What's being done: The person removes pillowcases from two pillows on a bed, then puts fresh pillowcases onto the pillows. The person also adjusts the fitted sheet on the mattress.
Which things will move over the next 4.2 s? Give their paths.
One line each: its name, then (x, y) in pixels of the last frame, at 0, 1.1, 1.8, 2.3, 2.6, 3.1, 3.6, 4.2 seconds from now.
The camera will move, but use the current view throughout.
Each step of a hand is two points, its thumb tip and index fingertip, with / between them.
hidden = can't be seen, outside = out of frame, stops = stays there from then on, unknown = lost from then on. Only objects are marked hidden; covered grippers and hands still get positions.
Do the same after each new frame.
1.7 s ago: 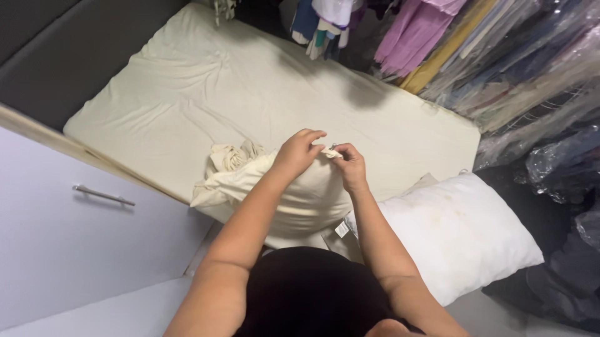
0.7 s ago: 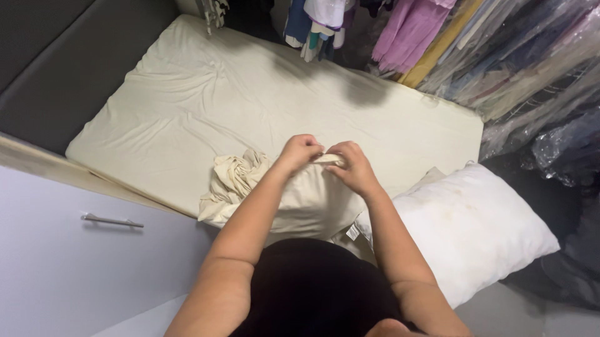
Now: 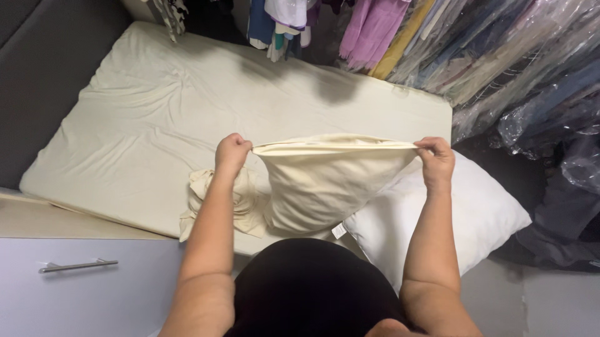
cream pillowcase: (328, 183) (318, 198) (326, 210) (315, 210) (325, 211) (321, 213) (300, 218) (295, 209)
soft off-white pillow: (328, 173) (327, 174) (327, 191) (316, 183) (287, 186) (282, 195) (291, 178) (309, 166)
left hand: (250, 146)/(246, 151) (278, 170)/(273, 168) (313, 178)/(318, 162) (289, 172)/(287, 159) (330, 182)/(332, 169) (333, 185)/(334, 175) (303, 153)/(299, 143) (258, 157)/(240, 147)
right hand: (414, 149)/(416, 145) (314, 169)/(307, 163) (327, 174)/(329, 160) (366, 172)/(367, 168) (350, 173)/(345, 171) (350, 179)/(345, 176) (346, 182)/(346, 176) (357, 156)/(348, 146)

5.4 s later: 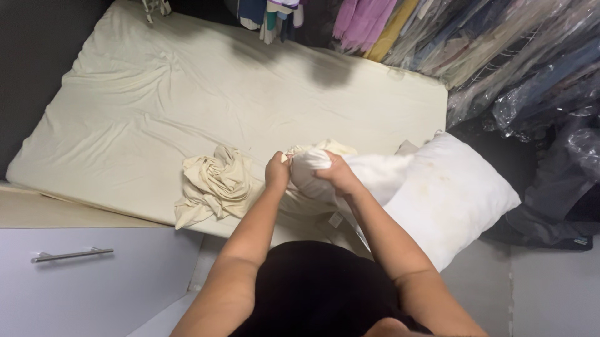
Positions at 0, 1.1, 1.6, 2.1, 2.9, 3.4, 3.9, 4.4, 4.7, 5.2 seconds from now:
cream pillowcase: (298, 192) (271, 185) (271, 186) (261, 170) (265, 134) (258, 151) (257, 160) (265, 166) (254, 159) (249, 153)
soft off-white pillow: (337, 178) (312, 210) (310, 215) (303, 196) (292, 196) (304, 205) (303, 205) (298, 211) stops
left hand: (291, 155)/(285, 159) (274, 177)/(264, 169) (279, 184)/(274, 162) (294, 161)/(298, 158) (241, 134)/(245, 127) (277, 153)/(282, 151) (282, 174)/(287, 167) (287, 189)/(287, 183) (287, 190)/(291, 168) (278, 180)/(277, 170)
right hand: (315, 172)/(310, 155) (319, 196)/(323, 180) (328, 188)/(338, 175) (332, 151)/(329, 139) (331, 211)/(324, 205) (297, 158)/(297, 156) (287, 183)/(289, 180) (302, 180)/(305, 178) (287, 188)/(287, 182) (281, 190)/(277, 176)

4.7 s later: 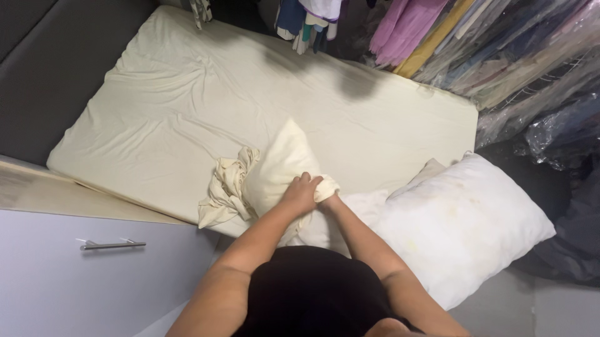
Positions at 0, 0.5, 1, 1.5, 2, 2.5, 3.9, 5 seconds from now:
cream pillowcase: (284, 167) (278, 160) (275, 166) (274, 190) (256, 183) (256, 183) (230, 156) (252, 169)
soft off-white pillow: (319, 223) (318, 221) (323, 217) (328, 221) (318, 211) (317, 197) (341, 199) (326, 202)
left hand: (314, 200)/(320, 178) (305, 189)/(305, 179) (277, 154)/(277, 139) (283, 178)/(267, 166) (244, 171)/(243, 161) (280, 162)/(271, 158) (201, 122)/(189, 111) (290, 179)/(277, 186)
right hand: (312, 197)/(311, 191) (308, 199)/(304, 185) (309, 219)/(300, 208) (314, 206)/(308, 202) (317, 217)/(309, 212) (342, 194)/(339, 183) (412, 180)/(415, 174) (360, 191)/(377, 183)

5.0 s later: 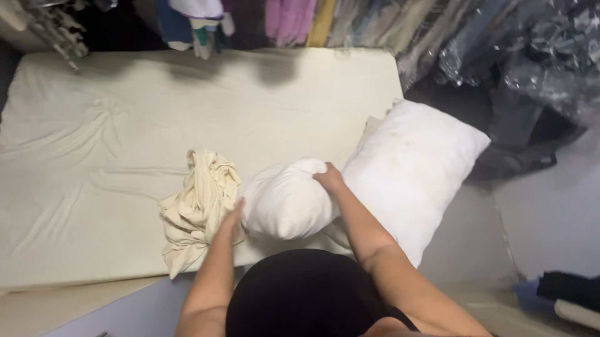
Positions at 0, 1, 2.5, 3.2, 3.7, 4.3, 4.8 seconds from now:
soft off-white pillow: (286, 199) (390, 190) (392, 189) (409, 179) (479, 132) (462, 160) (462, 160)
stained white pillow: (412, 168) (412, 168) (378, 140) (362, 163) (419, 204) (426, 165) (426, 165)
beige pillow: (370, 126) hidden (372, 130) (366, 136) (407, 120) (416, 156) (416, 156)
left hand: (240, 195)/(232, 205) (368, 159)/(374, 138) (363, 159)/(348, 167) (414, 173)/(397, 177) (444, 159)/(425, 156) (405, 185)/(388, 181) (348, 208)/(341, 204)
right hand: (313, 176)/(327, 162) (437, 236)/(433, 231) (447, 184)/(435, 190) (507, 158)/(491, 160) (572, 115)/(557, 115) (471, 163)/(475, 149) (405, 202)/(400, 191)

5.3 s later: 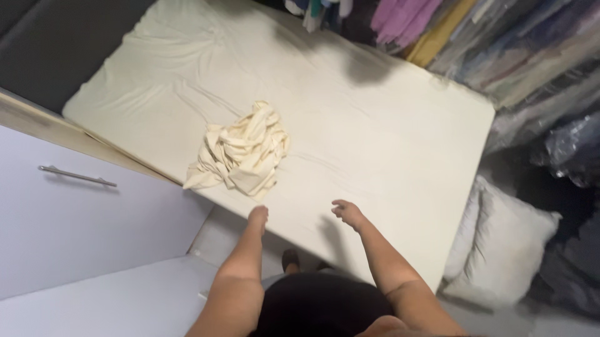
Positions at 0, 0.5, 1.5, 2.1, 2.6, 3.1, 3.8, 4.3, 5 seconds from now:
cream fitted sheet: (277, 117) (277, 117) (277, 117) (277, 117) (369, 156) (399, 174) (390, 168) (382, 153) (354, 126)
left hand: (270, 203)/(271, 205) (305, 194)/(301, 188) (389, 261)/(393, 258) (401, 273)/(409, 262) (405, 277)/(410, 264) (437, 310)/(453, 299) (429, 305)/(426, 303) (430, 255)/(421, 244) (425, 250)/(428, 245)
right hand: (331, 209)/(331, 203) (377, 213)/(377, 208) (408, 306)/(409, 307) (408, 300)/(405, 295) (405, 311)/(406, 308) (415, 295)/(412, 284) (442, 313)/(440, 306) (411, 266)/(413, 264) (450, 213)/(457, 216)

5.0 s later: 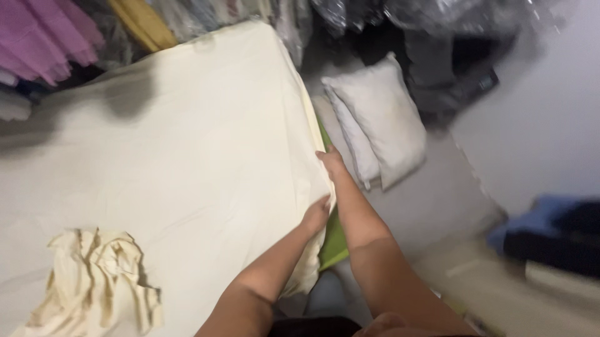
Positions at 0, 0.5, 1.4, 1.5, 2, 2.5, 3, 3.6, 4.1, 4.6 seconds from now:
cream fitted sheet: (155, 178) (148, 182) (162, 171) (168, 177) (155, 192) (161, 173) (173, 154) (176, 165) (169, 169) (151, 186)
left hand: (328, 205)/(328, 195) (306, 148)/(294, 146) (308, 132)/(297, 131) (304, 133)/(303, 132) (302, 131)/(298, 130) (292, 134)/(292, 135) (256, 45)/(229, 49) (268, 55)/(266, 54) (265, 90)/(260, 94) (260, 98)/(236, 108)
right hand: (316, 152)/(325, 146) (307, 138)/(305, 134) (303, 149)/(296, 148) (308, 149)/(301, 149) (299, 93)/(291, 97) (270, 51)/(266, 57) (247, 52)/(244, 52) (258, 9)/(256, 18) (267, 30)/(269, 33) (228, 72)/(227, 68)

